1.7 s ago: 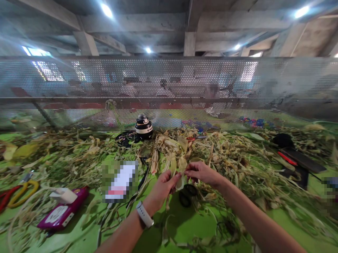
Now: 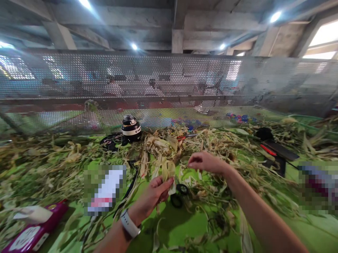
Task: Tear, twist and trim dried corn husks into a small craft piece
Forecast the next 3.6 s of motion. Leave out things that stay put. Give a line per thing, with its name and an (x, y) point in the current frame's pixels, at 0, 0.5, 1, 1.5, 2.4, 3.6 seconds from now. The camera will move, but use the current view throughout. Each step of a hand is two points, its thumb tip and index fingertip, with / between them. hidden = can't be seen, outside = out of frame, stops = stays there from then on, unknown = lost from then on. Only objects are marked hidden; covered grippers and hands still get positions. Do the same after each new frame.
pale yellow dried corn husk: (168, 173) (173, 170) (170, 176) (172, 173) (172, 169) (175, 169)
left hand: (175, 180)/(168, 188) (170, 177)/(172, 175) (171, 178)/(177, 177) (173, 185)/(177, 176) (175, 176)/(176, 183) (175, 177)/(174, 184)
right hand: (189, 167)/(189, 168) (179, 167)/(185, 170) (170, 175)/(176, 178) (171, 176)/(177, 178) (173, 170)/(175, 173) (180, 173)/(178, 177)

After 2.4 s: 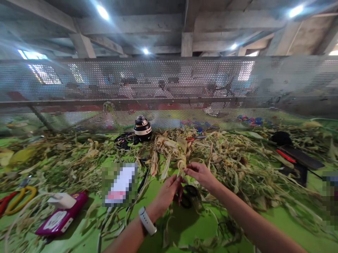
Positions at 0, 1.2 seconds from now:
right hand: (182, 170)/(184, 173) (189, 174)/(187, 178)

